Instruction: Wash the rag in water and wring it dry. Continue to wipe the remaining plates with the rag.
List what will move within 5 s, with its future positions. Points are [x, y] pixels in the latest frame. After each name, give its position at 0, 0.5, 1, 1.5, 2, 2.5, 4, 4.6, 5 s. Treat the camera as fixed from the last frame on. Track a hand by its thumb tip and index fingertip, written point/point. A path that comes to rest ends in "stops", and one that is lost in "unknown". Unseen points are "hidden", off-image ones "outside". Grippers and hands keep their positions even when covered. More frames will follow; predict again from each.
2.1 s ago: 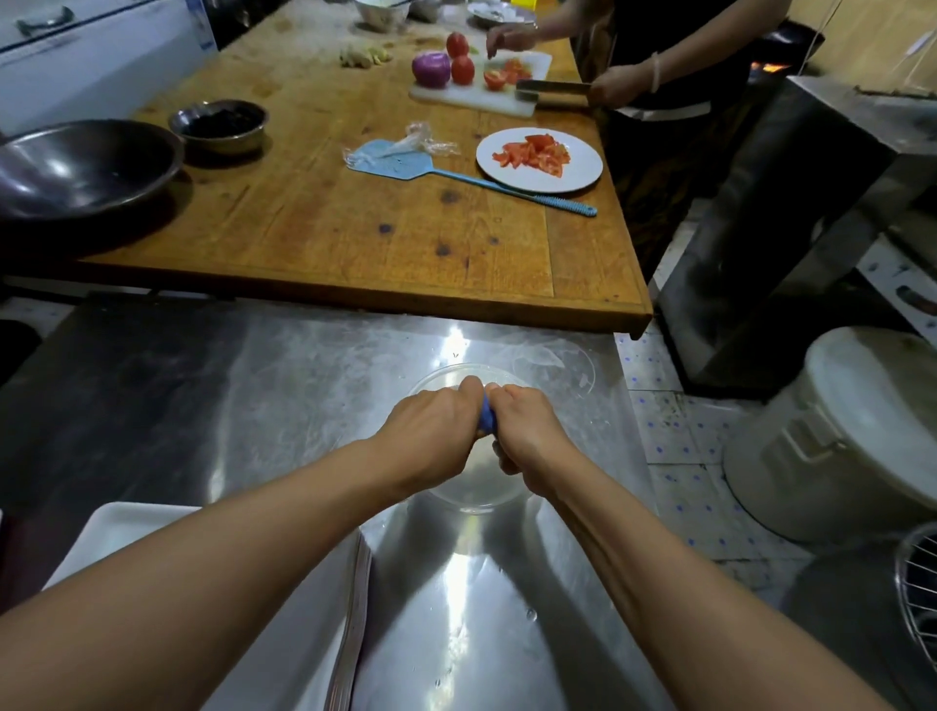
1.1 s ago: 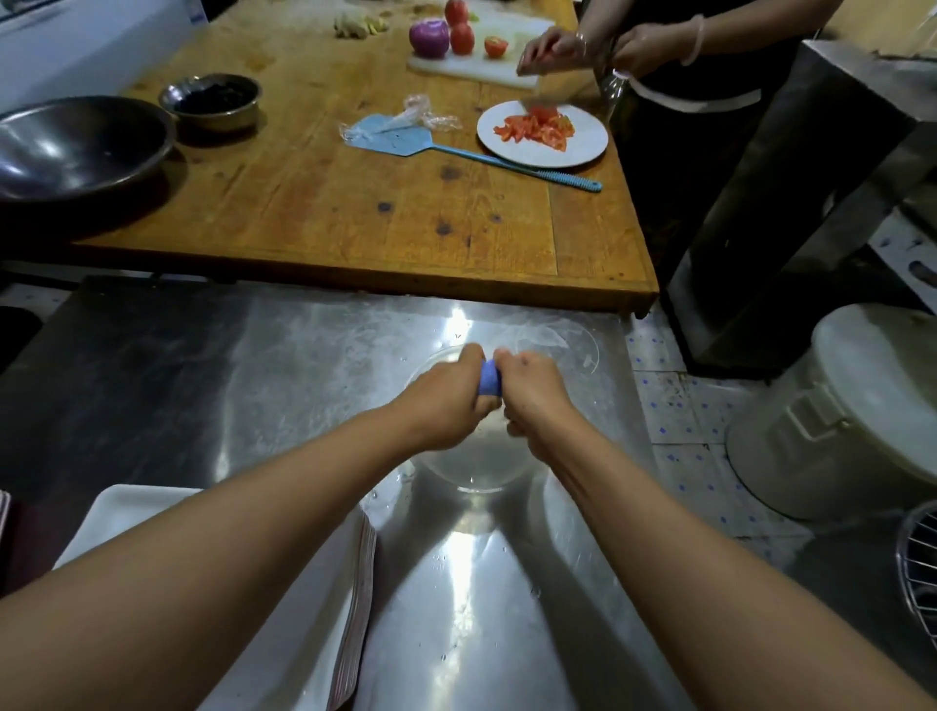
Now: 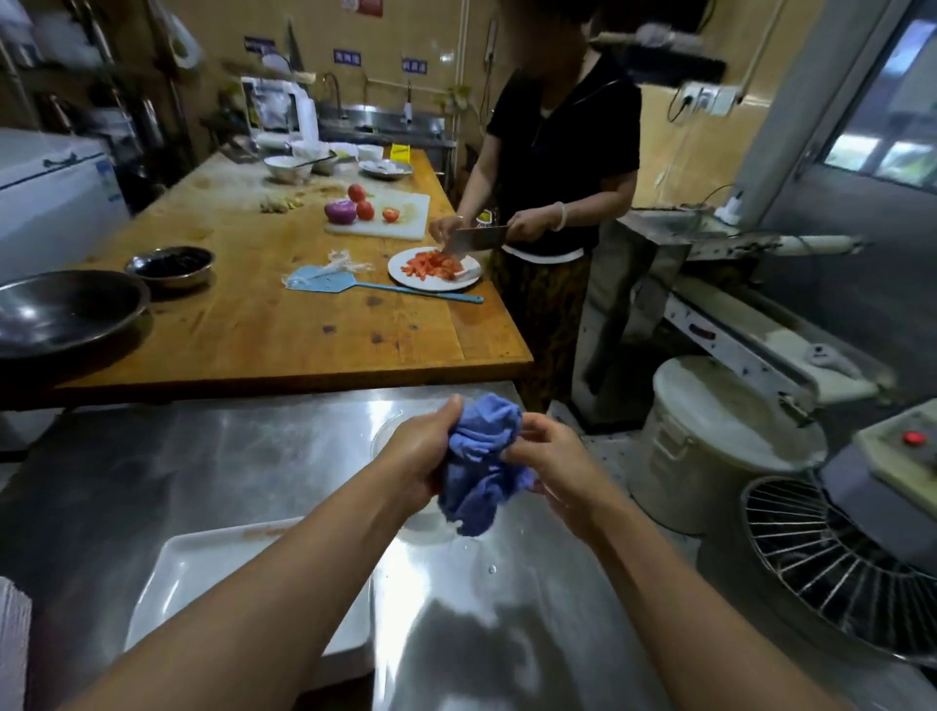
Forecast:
blue rag: [480, 460] [542, 575] outside outside [275, 626] [291, 615] [304, 598] [315, 620] [368, 598]
left hand: [466, 398]/[487, 427] [497, 525]/[515, 530] outside/[369, 661] outside/[164, 709] [93, 653]/[96, 613] [121, 657]/[131, 606] [130, 662]/[130, 631] [123, 669]/[125, 633] [265, 652]/[265, 626]
right hand: [499, 454]/[493, 432] [583, 466]/[550, 500] outside/[471, 593] outside [317, 572]/[283, 543] [306, 610]/[309, 585] [289, 636]/[305, 601] [336, 636]/[328, 618] [397, 622]/[390, 634]

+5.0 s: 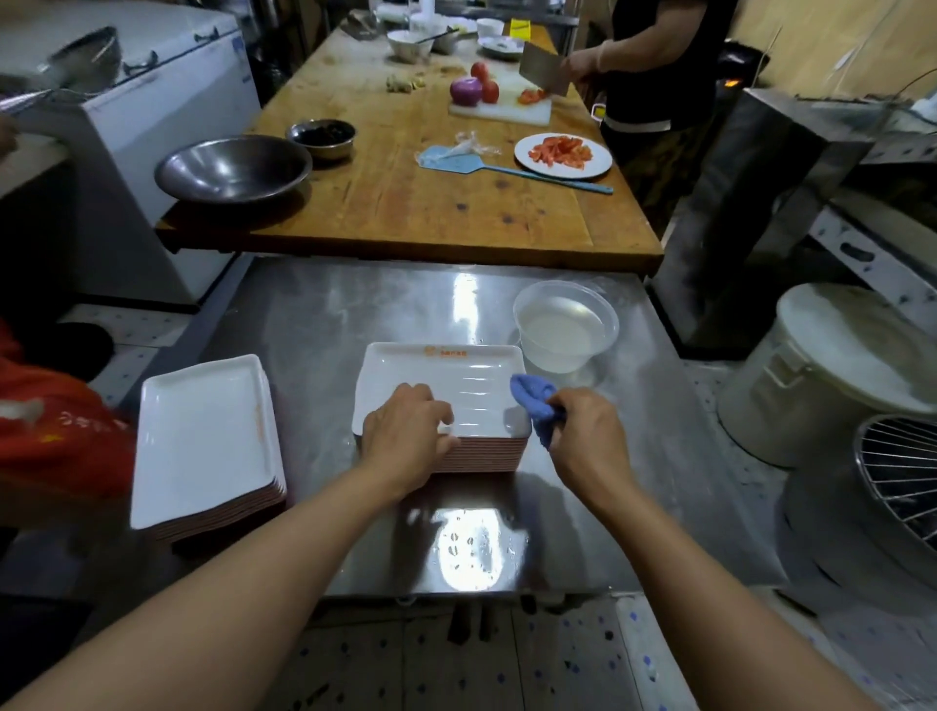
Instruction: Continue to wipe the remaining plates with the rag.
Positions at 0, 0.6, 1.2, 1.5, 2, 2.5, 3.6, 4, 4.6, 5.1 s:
blue rag: [537, 402] [565, 406] [563, 420] [557, 422] [530, 326] [333, 235] [486, 358] [534, 332] [431, 250] [500, 234]
red and white rectangular plate: [444, 388] [451, 393] [447, 394] [442, 373] [412, 350] [281, 424] [399, 302] [412, 338] [381, 342] [396, 326]
left hand: [453, 429]/[450, 413] [446, 428]/[456, 428] [446, 424]/[449, 428] [454, 383]/[452, 375] [378, 305]/[377, 311] [276, 322]/[277, 328] [313, 276]/[320, 264] [325, 200]/[323, 199] [351, 306]/[356, 233] [321, 294]/[331, 255]
right hand: [561, 422]/[554, 430] [586, 423]/[571, 422] [581, 437]/[567, 435] [572, 427]/[562, 426] [536, 330]/[532, 321] [328, 298]/[340, 250] [464, 375]/[494, 360] [518, 374]/[549, 345] [426, 301]/[435, 255] [512, 283]/[507, 244]

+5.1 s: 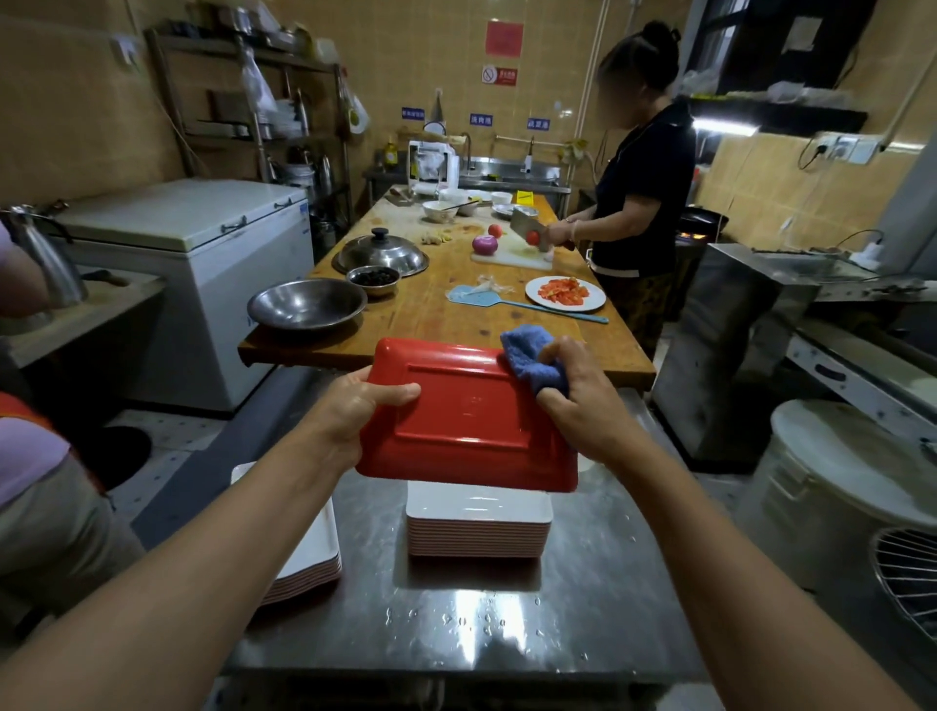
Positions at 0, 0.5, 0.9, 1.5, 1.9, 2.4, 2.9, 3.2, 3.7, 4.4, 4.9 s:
blue rag: [531, 359] [545, 394] [456, 412] [469, 387] [471, 437] [384, 465] [404, 492] [410, 501] [435, 497] [434, 455] [470, 467]
red and white rectangular plate: [468, 415] [467, 404] [469, 390] [413, 421] [373, 431] [286, 471] [272, 524] [279, 531] [282, 509] stops
left hand: [419, 395]/[423, 370] [437, 386]/[431, 382] [436, 392]/[435, 399] [386, 402]/[375, 394] [324, 421]/[316, 418] [280, 484]/[279, 466] [264, 603]/[277, 586] [282, 629]/[282, 598] [329, 559]/[297, 540] [410, 485]/[398, 464] [406, 495]/[415, 479]
right hand: [540, 389]/[536, 365] [537, 445]/[534, 411] [425, 459]/[428, 435] [471, 403]/[474, 381] [478, 423]/[474, 427] [391, 449]/[387, 449] [410, 476]/[409, 476] [417, 489]/[415, 488] [441, 489]/[437, 491] [435, 462]/[435, 453] [476, 481]/[472, 456]

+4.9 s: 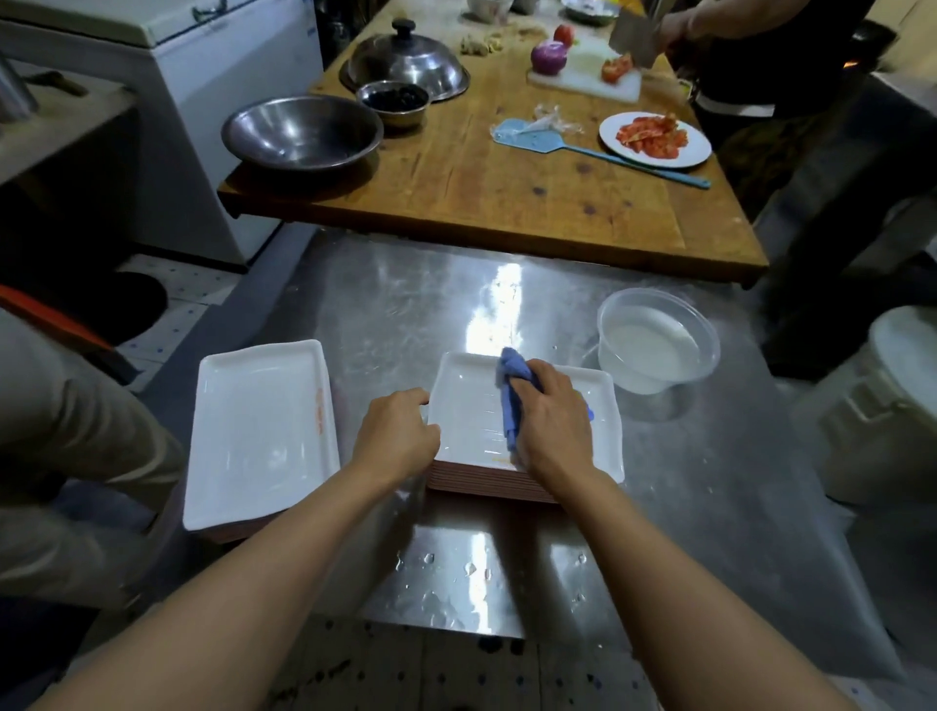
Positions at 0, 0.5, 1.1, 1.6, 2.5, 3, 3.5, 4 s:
blue rag: [512, 390] [589, 419] [447, 445] [475, 391] [464, 443] [606, 453] [665, 480] [676, 462]
red and white rectangular plate: [520, 415] [520, 415] [520, 415] [520, 415] [520, 415] [520, 415] [532, 419] [565, 406]
left hand: [426, 423]/[438, 400] [427, 431]/[440, 411] [430, 425]/[447, 403] [431, 426]/[446, 400] [429, 433]/[447, 409] [437, 425]/[427, 409] [532, 451]/[533, 452] [567, 387]/[554, 384]
right hand: [519, 410]/[517, 375] [596, 440]/[592, 414] [452, 464]/[442, 446] [484, 429]/[484, 371] [481, 480]/[457, 440] [609, 466]/[604, 446] [684, 475]/[653, 477] [704, 465]/[680, 431]

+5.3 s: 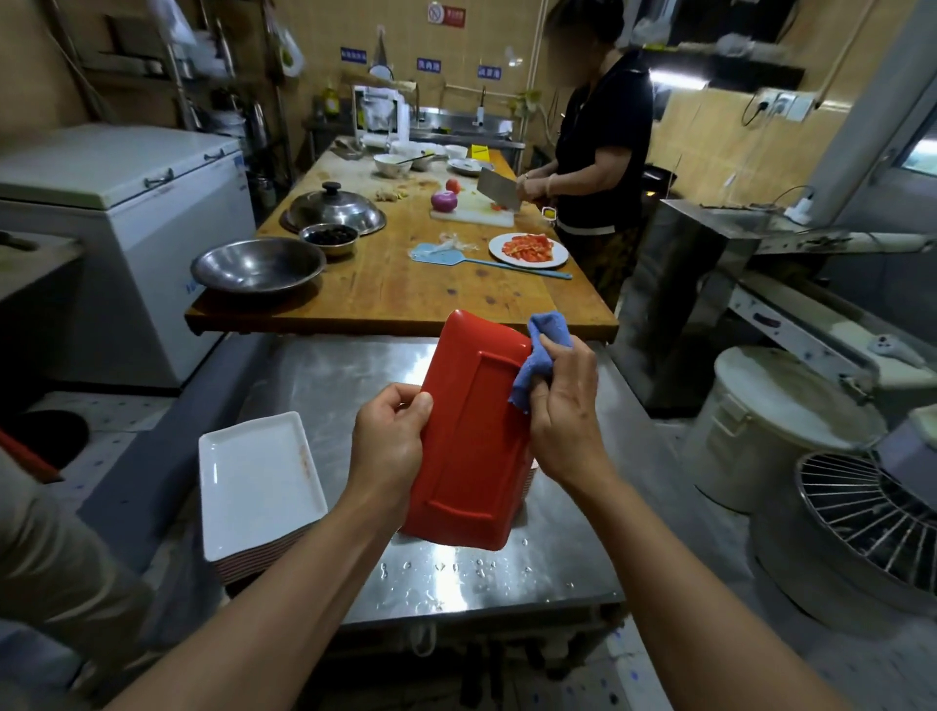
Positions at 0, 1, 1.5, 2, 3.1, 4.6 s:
blue rag: [539, 356] [616, 408] [602, 372] [583, 363] [485, 376] [453, 416]
red and white rectangular plate: [471, 431] [536, 394] [535, 402] [500, 394] [511, 366] [330, 419]
left hand: [424, 393]/[437, 401] [506, 346]/[471, 330] [524, 372]/[519, 330] [467, 370]/[460, 345] [470, 336]/[471, 359] [292, 402]/[281, 388]
right hand: [540, 378]/[537, 344] [588, 426]/[622, 371] [579, 393]/[590, 339] [577, 383]/[579, 355] [470, 433]/[463, 366] [459, 414]/[447, 413]

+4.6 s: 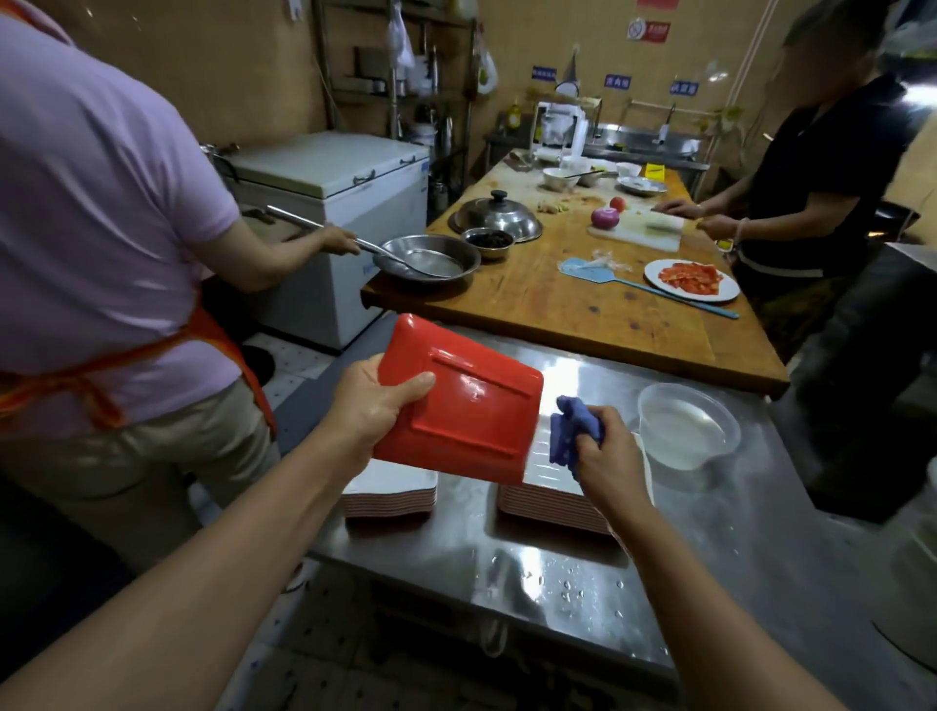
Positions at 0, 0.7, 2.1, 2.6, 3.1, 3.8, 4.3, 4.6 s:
blue rag: [572, 428] [529, 438] [536, 417] [554, 431] [622, 454] [530, 443] [530, 464] [572, 476]
red and white rectangular plate: [460, 400] [386, 450] [385, 439] stops
left hand: [434, 376]/[428, 362] [361, 496]/[377, 495] [499, 441]/[485, 419] [505, 456]/[506, 440] [502, 460]/[504, 446] [507, 459]/[509, 446] [506, 450]/[509, 443] [497, 453]/[507, 451]
right hand: [579, 428]/[568, 423] [538, 439]/[523, 419] [541, 431]/[537, 421] [561, 447]/[556, 440] [623, 466]/[617, 461] [530, 456]/[522, 443] [541, 483]/[516, 465] [590, 506]/[561, 478]

